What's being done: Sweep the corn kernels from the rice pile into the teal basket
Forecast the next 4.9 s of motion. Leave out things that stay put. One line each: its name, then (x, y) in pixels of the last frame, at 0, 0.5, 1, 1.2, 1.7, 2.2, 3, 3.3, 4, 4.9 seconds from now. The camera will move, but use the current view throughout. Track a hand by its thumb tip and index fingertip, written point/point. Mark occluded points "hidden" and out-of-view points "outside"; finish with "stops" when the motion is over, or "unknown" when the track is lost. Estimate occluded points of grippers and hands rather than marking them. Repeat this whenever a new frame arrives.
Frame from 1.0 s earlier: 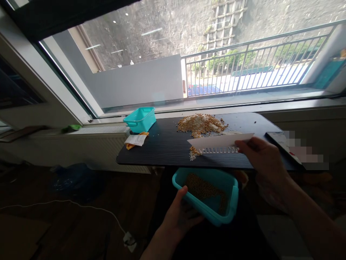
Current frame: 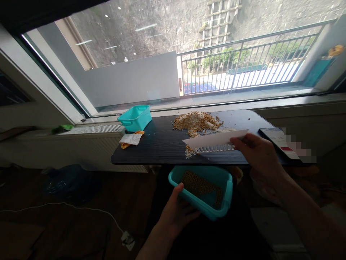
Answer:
white slotted plastic scraper: (214, 142) (218, 149) (209, 135) (202, 134) (209, 139) (228, 148) (211, 140) (208, 139) (208, 142) (212, 140)
right hand: (231, 139)/(236, 144) (235, 143)/(240, 148) (224, 133)/(227, 137) (217, 131)/(220, 135) (224, 136)/(227, 139) (246, 146)/(249, 149) (226, 135)/(228, 137) (224, 135)/(226, 138) (222, 136)/(226, 141) (226, 136)/(231, 141)

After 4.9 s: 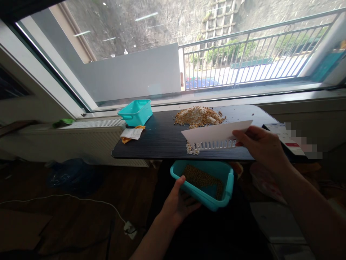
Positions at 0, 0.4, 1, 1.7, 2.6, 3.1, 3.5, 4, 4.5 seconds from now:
white slotted plastic scraper: (215, 135) (216, 137) (220, 137) (217, 137) (214, 140) (211, 141) (213, 145) (218, 141) (217, 133)
right hand: (230, 131)/(235, 136) (232, 133)/(234, 135) (235, 132)/(238, 136) (232, 133)/(236, 135) (232, 136)/(236, 138) (228, 136)/(232, 140) (230, 140)/(233, 145) (234, 138)/(238, 142) (231, 130)/(235, 133)

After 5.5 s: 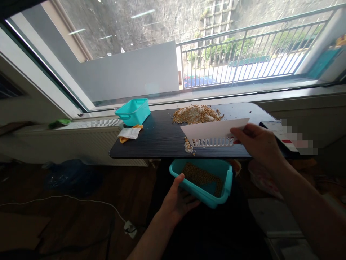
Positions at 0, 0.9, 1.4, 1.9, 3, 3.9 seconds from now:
white slotted plastic scraper: (214, 133) (207, 132) (202, 136) (207, 136) (212, 134) (212, 140)
right hand: (230, 129)/(235, 134) (224, 128)/(229, 134) (221, 129)/(225, 134) (224, 131)/(233, 138) (227, 129)/(230, 131) (228, 133)/(232, 137)

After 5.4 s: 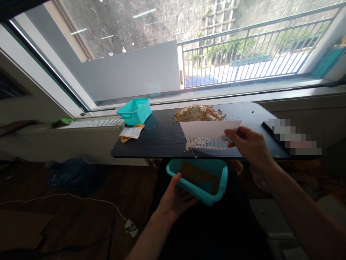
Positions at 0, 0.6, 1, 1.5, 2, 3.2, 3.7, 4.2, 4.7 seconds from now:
white slotted plastic scraper: (208, 134) (209, 138) (206, 132) (202, 134) (207, 132) (199, 138) (228, 132) (207, 131) (205, 136)
right hand: (225, 131)/(226, 132) (226, 133)/(227, 135) (221, 128)/(225, 133) (220, 128)/(226, 134) (225, 127)/(233, 133) (215, 137)/(217, 140) (241, 131)/(243, 135) (222, 128)/(224, 132) (222, 132)/(226, 136)

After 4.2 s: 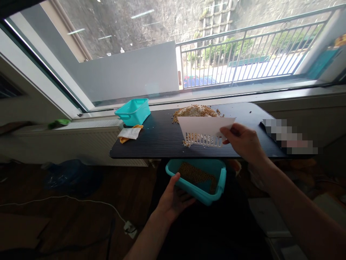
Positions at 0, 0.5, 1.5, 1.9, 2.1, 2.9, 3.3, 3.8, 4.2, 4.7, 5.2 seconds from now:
teal plastic basket with corn kernels: (196, 180) (194, 180) (180, 179) (166, 179) (175, 181) (191, 182) (190, 181) (190, 181) (189, 180) (182, 180) (185, 180)
white slotted plastic scraper: (205, 131) (203, 136) (179, 139) (178, 140) (203, 131) (200, 138) (206, 128) (194, 131) (201, 131) (192, 135) (221, 127)
left hand: (179, 173)/(188, 178) (177, 173)/(186, 179) (164, 174)/(174, 179) (152, 178)/(159, 180) (158, 179)/(167, 182) (172, 176)/(181, 181) (172, 176)/(181, 181) (172, 175)/(181, 181) (170, 175)/(179, 181) (164, 175)/(173, 179) (168, 175)/(176, 179)
right hand: (220, 128)/(223, 132) (220, 132)/(224, 136) (196, 136)/(201, 142) (198, 137)/(201, 143) (218, 131)/(221, 137) (217, 136)/(221, 143) (221, 128)/(224, 134) (210, 127)/(214, 133) (215, 128)/(219, 133) (205, 133)/(209, 138) (233, 131)/(236, 135)

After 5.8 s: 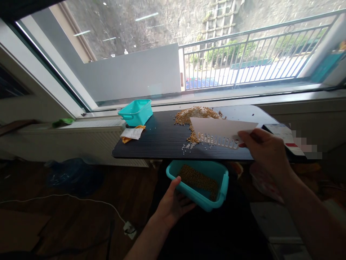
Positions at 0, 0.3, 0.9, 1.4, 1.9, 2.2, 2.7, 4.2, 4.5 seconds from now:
white slotted plastic scraper: (221, 132) (218, 134) (222, 133) (221, 144) (202, 144) (222, 135) (243, 130) (228, 129) (232, 131)
right hand: (238, 132)/(241, 138) (236, 133)/(239, 138) (240, 131)/(244, 138) (240, 143)/(244, 149) (219, 142)/(223, 148) (241, 137)/(244, 141) (254, 136)/(262, 141) (241, 130)/(242, 128) (247, 131)/(247, 131)

